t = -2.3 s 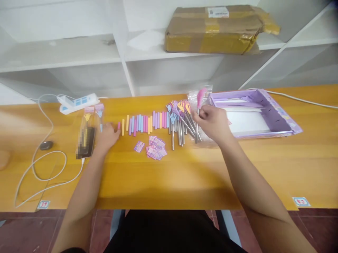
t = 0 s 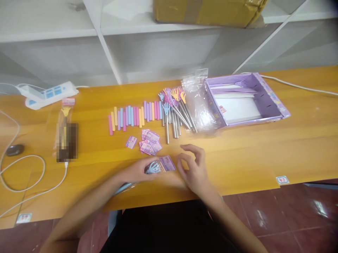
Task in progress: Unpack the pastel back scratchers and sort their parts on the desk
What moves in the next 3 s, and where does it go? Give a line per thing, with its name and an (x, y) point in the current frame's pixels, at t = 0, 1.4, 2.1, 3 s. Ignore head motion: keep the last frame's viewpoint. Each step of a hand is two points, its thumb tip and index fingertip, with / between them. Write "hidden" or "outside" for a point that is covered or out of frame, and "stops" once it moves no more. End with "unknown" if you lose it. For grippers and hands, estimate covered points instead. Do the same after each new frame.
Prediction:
blue back scratcher: (142, 176) (139, 181) (166, 170) (157, 167)
blue handle sleeve: (123, 188) (115, 191) (147, 178) (145, 177)
clear plastic bag: (144, 176) (143, 181) (183, 161) hidden
pink and purple label card: (167, 164) (158, 145) hidden hidden
left hand: (159, 176)/(165, 160) (158, 184)/(161, 174) (154, 187)/(161, 186) (156, 180)/(143, 192)
right hand: (180, 160)/(176, 158) (159, 156)/(159, 149) (205, 146)/(202, 151) (170, 173)/(166, 163)

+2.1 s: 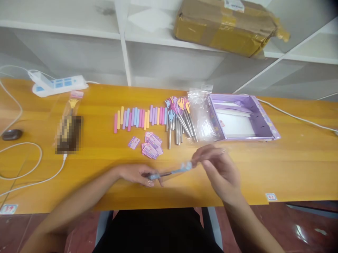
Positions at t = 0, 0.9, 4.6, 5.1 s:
blue back scratcher: (169, 173) (158, 169) hidden hidden
yellow back scratcher: (70, 116) (70, 116) (164, 177) (144, 180)
blue handle sleeve: (153, 177) (149, 175) (109, 124) (109, 124)
clear plastic bag: (70, 118) (70, 118) (169, 176) (153, 180)
pink and purple label card: (77, 95) (77, 95) (176, 168) (201, 159)
left hand: (156, 188)/(161, 188) (155, 182)/(142, 192) (171, 184)/(175, 164) (152, 185)/(156, 178)
right hand: (212, 153)/(207, 157) (172, 176)/(169, 165) (185, 167)/(184, 163) (201, 155)/(199, 159)

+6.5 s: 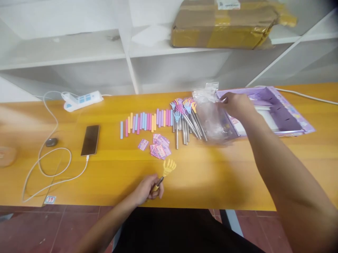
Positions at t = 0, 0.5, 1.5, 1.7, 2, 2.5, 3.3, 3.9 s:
yellow back scratcher: (163, 176) (165, 178) (150, 180) (155, 181) (169, 182) (194, 185) (301, 175) (194, 117)
yellow handle sleeve: (155, 188) hidden hidden hidden hidden (168, 179) (107, 138) (120, 122)
clear plastic bag: (221, 121) (218, 121) (278, 64) (226, 90) (215, 107) hidden hidden hidden
left hand: (159, 174)/(160, 198) (157, 172)/(154, 184) (156, 171)/(148, 186) (157, 171)/(149, 182) unknown
right hand: (220, 96)/(226, 101) (211, 123)/(212, 119) (238, 100)/(238, 82) (227, 108)/(217, 99) (212, 114)/(205, 111) (179, 175)/(183, 188) (277, 162)/(275, 178) (192, 111)/(193, 114)

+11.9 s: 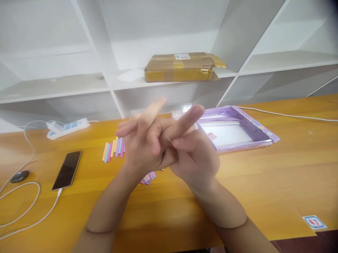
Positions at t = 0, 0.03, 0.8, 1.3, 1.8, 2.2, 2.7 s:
left hand: (162, 125)/(170, 118) (159, 123)/(169, 116) (171, 134)/(184, 109) (174, 132)/(181, 98) (166, 117)/(163, 99) (167, 117)/(169, 102) (165, 121)/(169, 112)
right hand: (166, 145)/(165, 160) (165, 145)/(164, 159) (160, 142)/(160, 160) (152, 131)/(148, 143) (163, 106)/(150, 115) (155, 111)/(143, 102) (158, 115)/(142, 110)

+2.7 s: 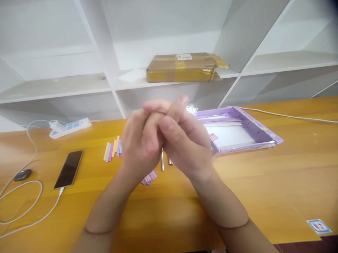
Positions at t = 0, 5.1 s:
left hand: (168, 121)/(172, 112) (161, 141)/(183, 142)
right hand: (162, 115)/(146, 110) (148, 138)/(158, 174)

